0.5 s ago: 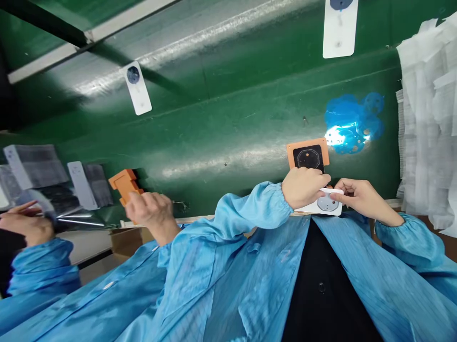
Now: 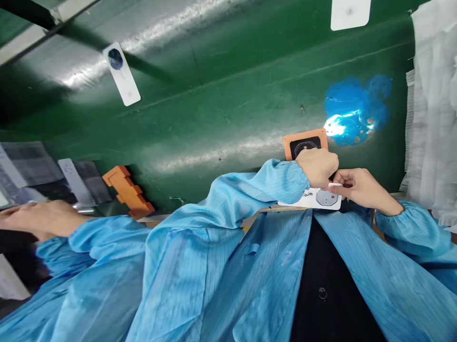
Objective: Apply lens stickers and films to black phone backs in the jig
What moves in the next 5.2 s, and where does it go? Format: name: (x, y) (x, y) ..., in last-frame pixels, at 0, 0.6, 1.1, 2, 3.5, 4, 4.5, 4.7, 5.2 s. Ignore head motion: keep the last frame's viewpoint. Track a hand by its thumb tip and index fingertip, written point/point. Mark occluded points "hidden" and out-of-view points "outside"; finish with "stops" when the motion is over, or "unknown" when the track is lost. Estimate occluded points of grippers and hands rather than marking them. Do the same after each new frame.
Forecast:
white phone back cover: (313, 199) (325, 205) (346, 214) (323, 175) outside stops
white phone back cover: (121, 74) (121, 74) (121, 74) (121, 74) outside (194, 6) (188, 5) outside outside
round white lens sticker: hidden hidden hidden hidden hidden outside (340, 170) (304, 153) (304, 154)
round blue protective film: (115, 59) (115, 59) (115, 59) (115, 59) hidden (249, 77) (231, 57) (219, 53) (218, 38)
left hand: (322, 189)/(324, 179) (331, 198)/(326, 193) (339, 197)/(330, 197) (321, 163)/(314, 169) (288, 54)/(284, 76) (253, 46)/(235, 44) (201, 16)/(211, 33) (187, 11)/(208, 22) (200, 8)/(221, 38)
right hand: (326, 189)/(339, 192) (333, 197)/(341, 201) (346, 201)/(343, 211) (334, 174)/(314, 177) unknown

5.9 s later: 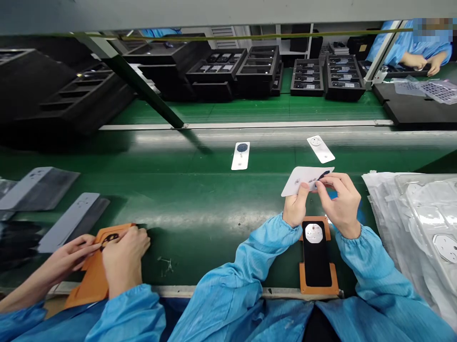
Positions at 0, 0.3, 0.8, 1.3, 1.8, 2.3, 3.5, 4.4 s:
white phone back cover: (307, 181) (305, 183) (313, 185) (303, 171) (307, 198) (325, 251) (316, 246) (318, 250)
round blue protective film: (324, 176) (326, 177) (328, 179) (329, 180) (357, 215) hidden hidden hidden
left hand: (304, 183)/(315, 177) (306, 186)/(315, 179) (315, 191)/(322, 174) (299, 171)/(303, 168) (301, 203)/(306, 194) (313, 253)/(321, 244) (306, 258)/(313, 248) (314, 225)/(310, 222)
right hand: (319, 183)/(318, 183) (320, 181)/(317, 183) (321, 180)/(319, 182) (341, 186)/(339, 187) (362, 219)/(357, 218) (336, 251)/(325, 246) (330, 259)/(317, 236) (333, 265)/(318, 241)

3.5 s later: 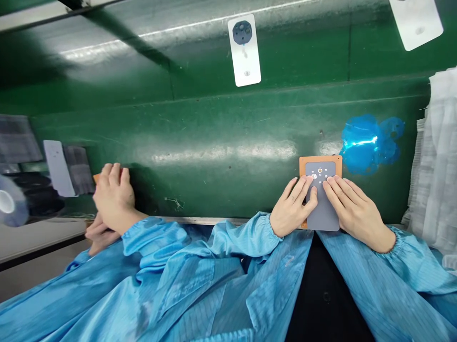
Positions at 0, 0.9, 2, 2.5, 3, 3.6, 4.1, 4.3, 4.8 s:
white phone back cover: (321, 197) (324, 201) (398, 207) (408, 247) (417, 230) (388, 212) (386, 11) outside outside
white phone back cover: (244, 50) (244, 50) (244, 50) (244, 50) (244, 50) (244, 50) (244, 50) (244, 50) (268, 3)
round white lens sticker: hidden hidden (365, 193) hidden hidden hidden (414, 19) (418, 16) (430, 9)
round blue protective film: (242, 32) (242, 32) (242, 32) (242, 32) (242, 32) (242, 32) (242, 32) (242, 32) outside
left hand: (308, 201)/(317, 192) (321, 166)/(317, 162) (353, 194)/(345, 185) (389, 245)/(403, 246) (380, 214)/(382, 216) (366, 188)/(366, 185) (284, 76)/(284, 75) (289, 97)/(292, 100) (280, 94)/(274, 71)
right hand: (335, 203)/(324, 183) (338, 207)/(325, 187) (377, 206)/(371, 190) (376, 223)/(425, 250) (383, 199)/(409, 203) (366, 193)/(376, 196) outside (340, 29)/outside (296, 48)/(303, 36)

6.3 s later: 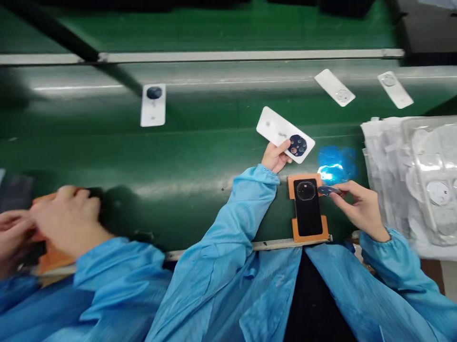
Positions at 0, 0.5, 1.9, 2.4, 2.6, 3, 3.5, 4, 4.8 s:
white phone back cover: (285, 134) (263, 134) (309, 147) (315, 144) (317, 149) (322, 152) (310, 122) (319, 207) (312, 208)
round white lens sticker: (328, 191) (302, 189) (305, 190) (305, 190) (305, 190) (305, 190) (305, 190) hidden hidden
round blue protective film: (297, 145) (277, 146) hidden hidden hidden hidden (350, 167) hidden hidden
left hand: (291, 140)/(289, 137) (288, 138)/(290, 136) (316, 151)/(325, 148) (318, 153)/(327, 146) (320, 156)/(328, 147) (326, 163)/(331, 150) (285, 128)/(281, 116) (302, 211)/(312, 202) (295, 205)/(300, 197)
right hand: (333, 194)/(331, 191) (305, 201)/(297, 189) (322, 150)/(320, 153) (322, 150)/(320, 153) (323, 150)/(320, 153) (323, 149)/(321, 155) (345, 166)/(349, 173) (326, 206)/(316, 201) (315, 204)/(306, 191)

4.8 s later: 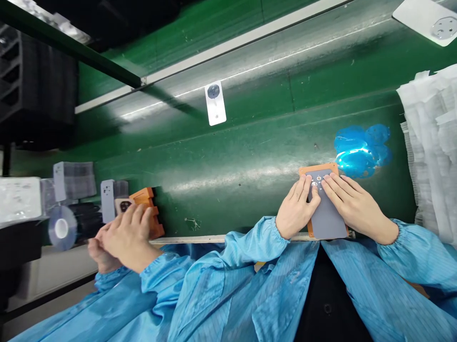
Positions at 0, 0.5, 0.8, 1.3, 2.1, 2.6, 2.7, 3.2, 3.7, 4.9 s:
white phone back cover: (325, 205) (324, 204) (325, 204) (358, 197) (359, 207) (359, 205) (360, 204) (360, 204) (379, 268) (362, 56)
white phone back cover: (216, 103) (216, 103) (216, 103) (216, 103) (216, 103) (216, 103) (216, 103) (216, 103) (216, 103) (256, 90)
round white lens sticker: hidden hidden hidden (333, 216) (339, 223) (340, 223) (341, 222) (341, 221) hidden (341, 61)
left hand: (311, 199)/(316, 190) (313, 208)/(317, 196) (310, 208)/(317, 195) (338, 214)/(328, 195) (342, 227)/(331, 200) (340, 226)/(332, 201) (340, 226)/(332, 202) (342, 226)/(332, 200) (338, 215)/(336, 212) (280, 91)/(256, 79)
right hand: (334, 198)/(322, 184) (338, 210)/(325, 190) (340, 209)/(324, 189) (352, 205)/(353, 201) (345, 224)/(354, 210) (343, 224)/(356, 210) (343, 224)/(356, 211) (346, 225)/(353, 221) (363, 229)/(362, 228) (313, 153)/(319, 146)

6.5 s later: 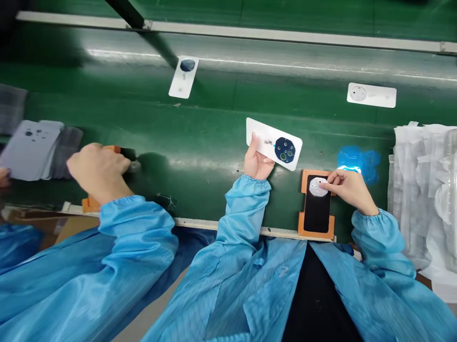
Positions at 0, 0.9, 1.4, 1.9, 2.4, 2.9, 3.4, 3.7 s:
white phone back cover: (273, 143) (324, 172) (332, 172) (324, 167) (316, 165) (320, 165) (329, 173) (332, 174)
left hand: (254, 133)/(264, 126) (328, 176)/(331, 168) (331, 181)/(335, 167) (321, 173)/(323, 165) (317, 169)/(318, 161) (320, 170)/(321, 161) (329, 180)/(329, 170) (332, 182)/(333, 167)
right hand: (318, 185)/(329, 186) (334, 172)/(333, 172) (339, 173)/(337, 173) (332, 176)/(335, 162) (323, 180)/(330, 163) (327, 181)/(331, 165) (339, 171)/(335, 172) (341, 170)/(337, 172)

